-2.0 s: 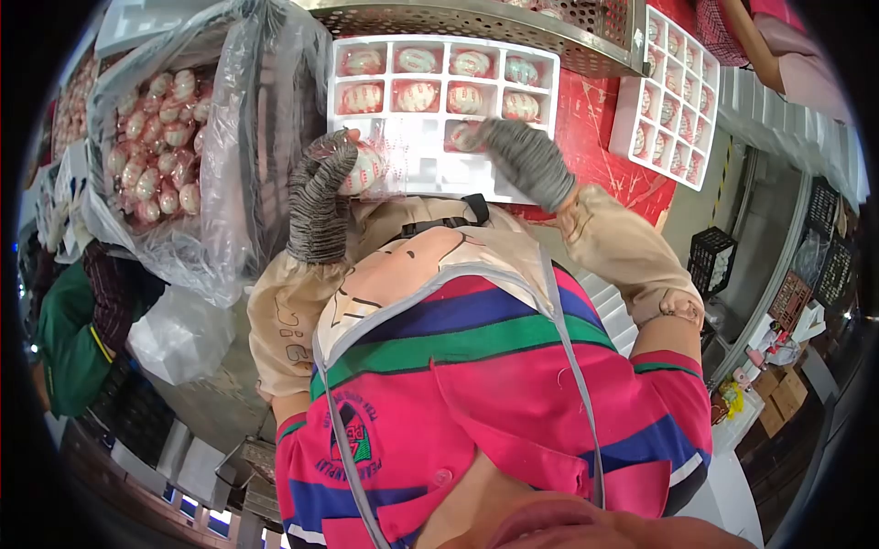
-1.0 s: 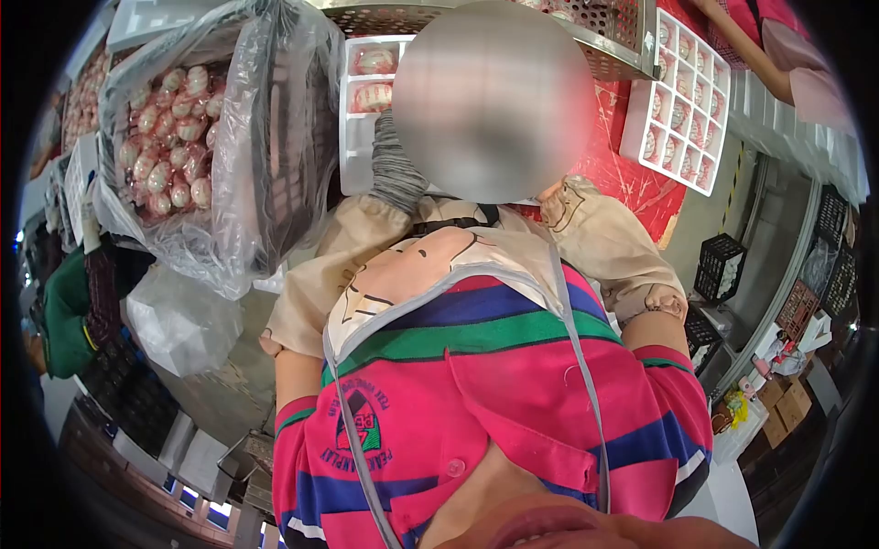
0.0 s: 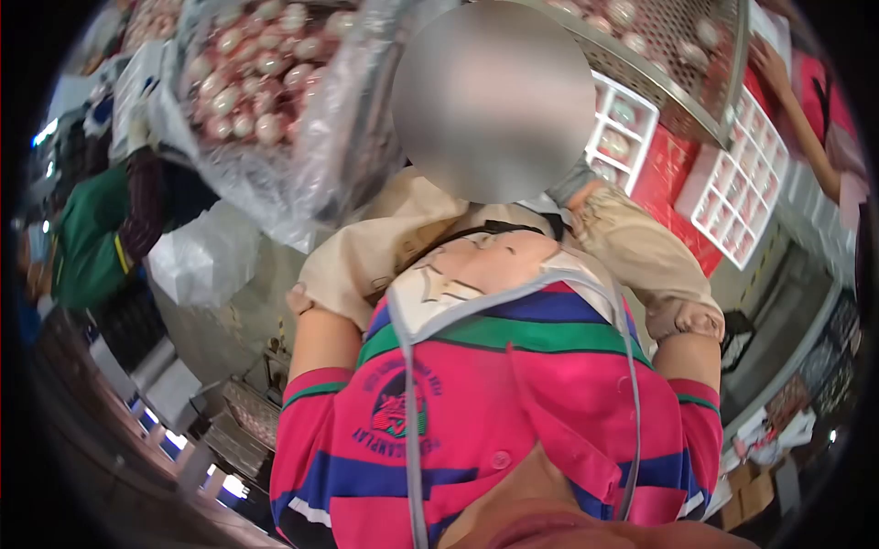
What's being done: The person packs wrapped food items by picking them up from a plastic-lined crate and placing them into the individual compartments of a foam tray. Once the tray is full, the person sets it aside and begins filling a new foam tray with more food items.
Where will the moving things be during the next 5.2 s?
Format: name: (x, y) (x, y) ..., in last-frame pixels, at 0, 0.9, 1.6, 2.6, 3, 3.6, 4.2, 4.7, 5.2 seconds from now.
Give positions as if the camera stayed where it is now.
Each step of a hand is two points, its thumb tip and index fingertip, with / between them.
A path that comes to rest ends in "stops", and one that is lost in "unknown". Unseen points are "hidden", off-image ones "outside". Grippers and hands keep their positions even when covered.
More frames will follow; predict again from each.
plastic-wrapped egg: hidden hidden (424, 112) (455, 122) (463, 119) (460, 127) stops
plastic-wrapped egg: hidden hidden hidden hidden hidden hidden hidden (224, 100) (601, 211)
left hand: (499, 149)/(496, 142) (367, 26)/(358, 14) (416, 135)/(395, 69) (451, 142)/(438, 128) (466, 130)/(457, 117) (231, 133)/(221, 110) (276, 152)/(287, 118) (213, 120)/(217, 78) (602, 239)/(610, 196)
right hand: (523, 153)/(511, 135) (528, 174)/(526, 149) (514, 141)/(494, 100) (470, 133)/(470, 111) (479, 133)/(469, 109) (457, 169)/(451, 126) (456, 165)/(449, 133) (455, 175)/(453, 144) (624, 240)/(625, 207)

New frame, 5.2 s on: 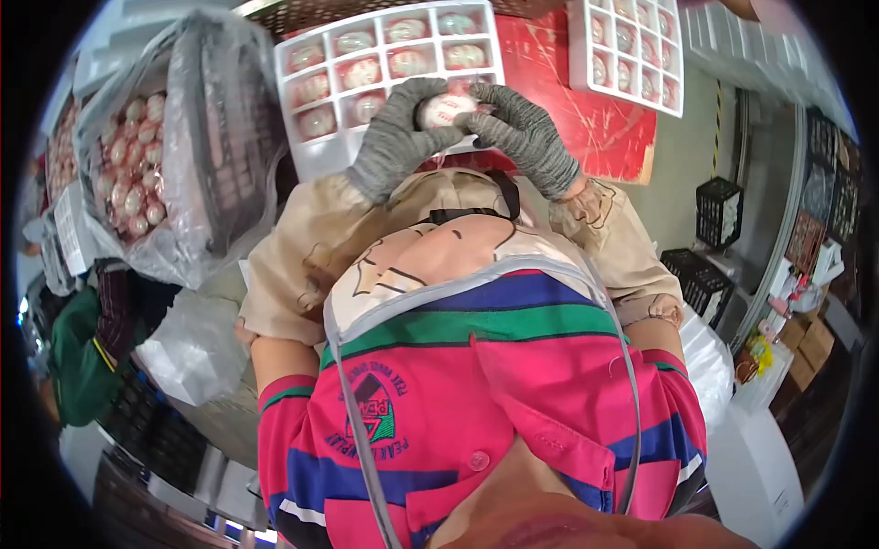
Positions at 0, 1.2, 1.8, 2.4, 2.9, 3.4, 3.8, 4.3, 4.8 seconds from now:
plastic-wrapped egg: (448, 113) (485, 127) (469, 126) stops
plastic-wrapped egg: hidden hidden hidden hidden hidden (117, 179) (295, 83) (389, 105) (409, 125)
plastic-wrapped egg: hidden hidden hidden hidden hidden (108, 209) (242, 141) (339, 145) (325, 173)
left hand: (458, 137)/(446, 93) (479, 143)/(485, 114) (117, 176)/(103, 162) (207, 142)/(207, 124) (193, 160)/(190, 139) (94, 205)/(97, 187) (202, 143)/(230, 83) (315, 147)/(340, 127) (302, 173)/(308, 153)
right hand: (475, 123)/(471, 95) (493, 138)/(496, 118) (475, 154)/(477, 126) (469, 156)/(467, 125) (483, 153)/(496, 135) (461, 127)/(467, 108) (313, 99)/(311, 52) (385, 136)/(386, 83) (416, 152)/(393, 130)

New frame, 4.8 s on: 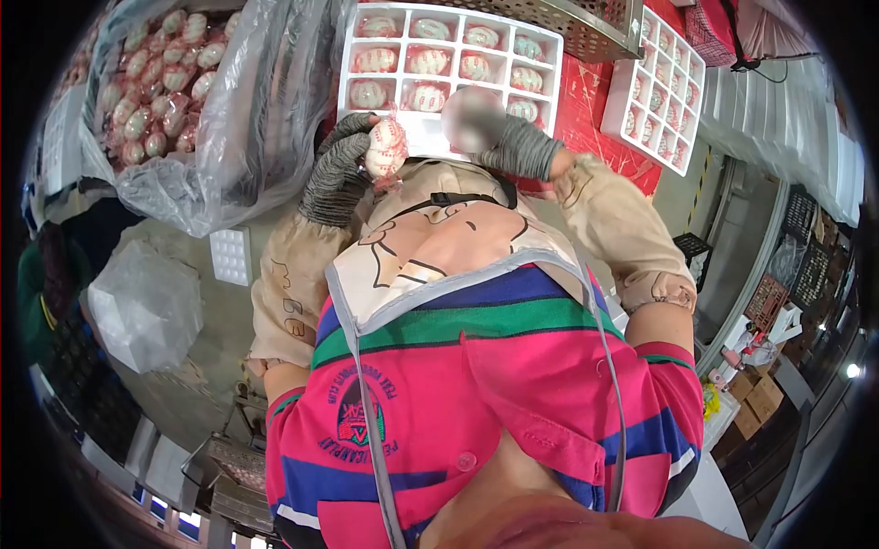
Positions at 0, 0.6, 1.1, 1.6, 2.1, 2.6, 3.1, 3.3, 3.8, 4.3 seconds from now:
plastic-wrapped egg: (387, 147) (392, 149) (391, 140) (390, 142) (415, 122) (414, 130) (422, 123) (425, 135) (433, 129) (427, 137)
left hand: (365, 140)/(373, 122) (371, 144)/(383, 128) (375, 130)/(388, 117) (384, 125)/(391, 112) (409, 115)/(418, 92) (418, 135)/(414, 100) (422, 133)/(432, 99) (410, 135)/(413, 115) (436, 131)/(424, 104) (437, 152)/(432, 120)
right hand: (474, 154)/(457, 126) (480, 146)/(478, 132) (507, 153)/(495, 136) (525, 141)/(519, 125) (492, 154)/(493, 140) (504, 145)/(496, 132) (457, 133)/(453, 105) (445, 145)/(449, 116) (439, 123)/(443, 129) (440, 143)/(446, 124)

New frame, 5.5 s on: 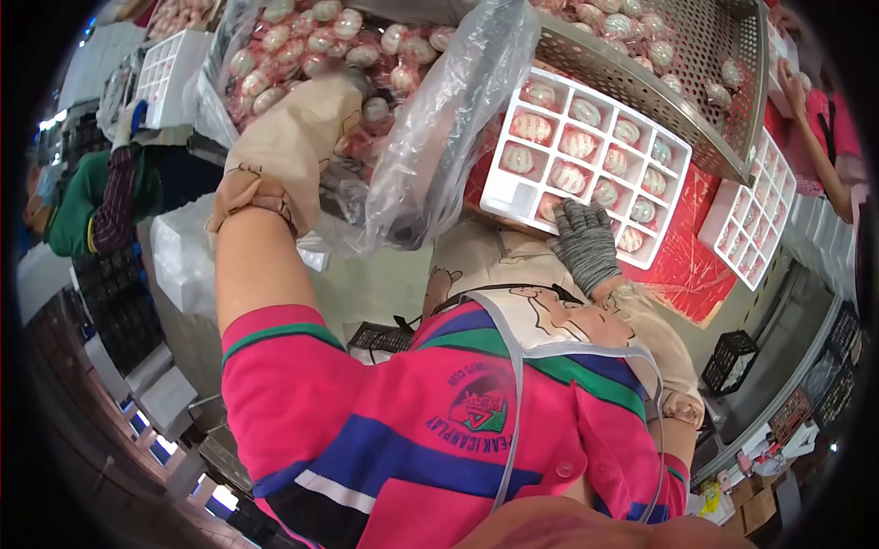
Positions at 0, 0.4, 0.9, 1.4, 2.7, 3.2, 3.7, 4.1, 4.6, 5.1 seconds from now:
white foam compartment tray: (593, 167) (593, 167) (593, 167) (593, 167) (595, 184) (590, 181) (592, 181) (605, 187) (591, 184) (593, 183)
plastic-wrapped egg: hidden (342, 71) (521, 213) (504, 199) (520, 221) stops
left hand: (377, 86)/(365, 82) (335, 55)/(358, 58) (534, 214)/(523, 196) (508, 231)/(505, 199) (508, 231)/(511, 212) (518, 232)/(513, 215) (522, 228)/(529, 220) (537, 134)/(526, 103) (530, 119)/(516, 87) (532, 119)/(511, 86)
right hand: (554, 241)/(561, 208) (563, 232)/(566, 209) (549, 217)/(555, 199) (520, 233)/(516, 210) (646, 261)/(647, 247) (615, 251)/(623, 239) (594, 251)/(596, 236) (675, 250)/(681, 233) (659, 237)/(662, 223) (647, 249)/(656, 240)

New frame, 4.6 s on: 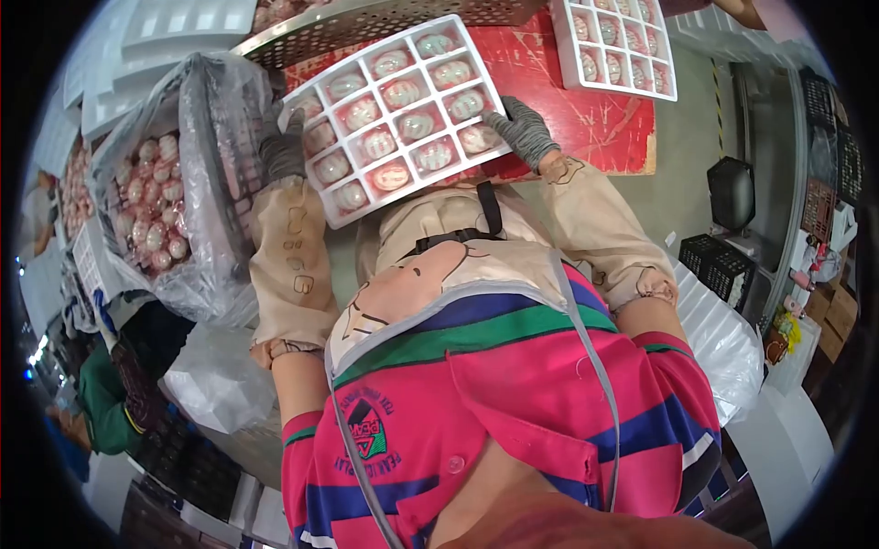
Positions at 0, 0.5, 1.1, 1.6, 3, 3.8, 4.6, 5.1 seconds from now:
white foam compartment tray: (390, 121) (394, 119) (422, 128) (584, 108) (625, 4) stops
white foam compartment tray: hidden hidden hidden hidden hidden hidden outside (514, 119)
left hand: (305, 114)/(281, 100) (309, 112)/(282, 101) (333, 125)/(336, 106) (458, 87)/(478, 39) (577, 52)/(563, 34) (121, 182)/(119, 166) (171, 161)/(173, 145) (177, 160)/(183, 144)
right hand: (486, 115)/(491, 100) (492, 135)/(504, 119) (461, 187)/(456, 183) (581, 185)/(575, 168) (672, 33)/(665, 31) outside (307, 95)/(312, 51) (360, 233)/(355, 217)

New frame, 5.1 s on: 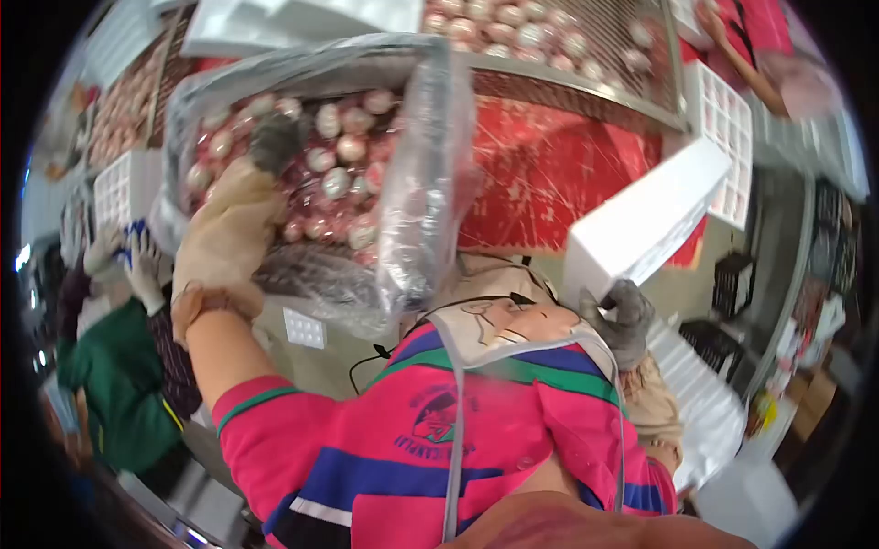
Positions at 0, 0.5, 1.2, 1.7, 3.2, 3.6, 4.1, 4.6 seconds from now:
white foam compartment tray: (646, 224) (567, 186) (559, 182) stops
plastic-wrapped egg: hidden (313, 92) (583, 184) (528, 120) (508, 114) (508, 114) hidden hidden
plastic-wrapped egg: hidden hidden hidden hidden hidden hidden (257, 165) (535, 181)
left hand: (291, 132)/(302, 118) (259, 104)/(276, 91) (572, 196)/(560, 170) (532, 136)/(521, 113) (213, 165)/(187, 157) (208, 142)/(198, 150) (235, 182)/(222, 147) (541, 186)/(538, 169)
right hand: (587, 296)/(604, 287) (503, 168)/(500, 160) (583, 205)/(594, 164) (537, 135)/(539, 113) (520, 140)/(512, 121) (510, 122)/(510, 121) (491, 113)/(494, 109) (553, 180)/(541, 164)

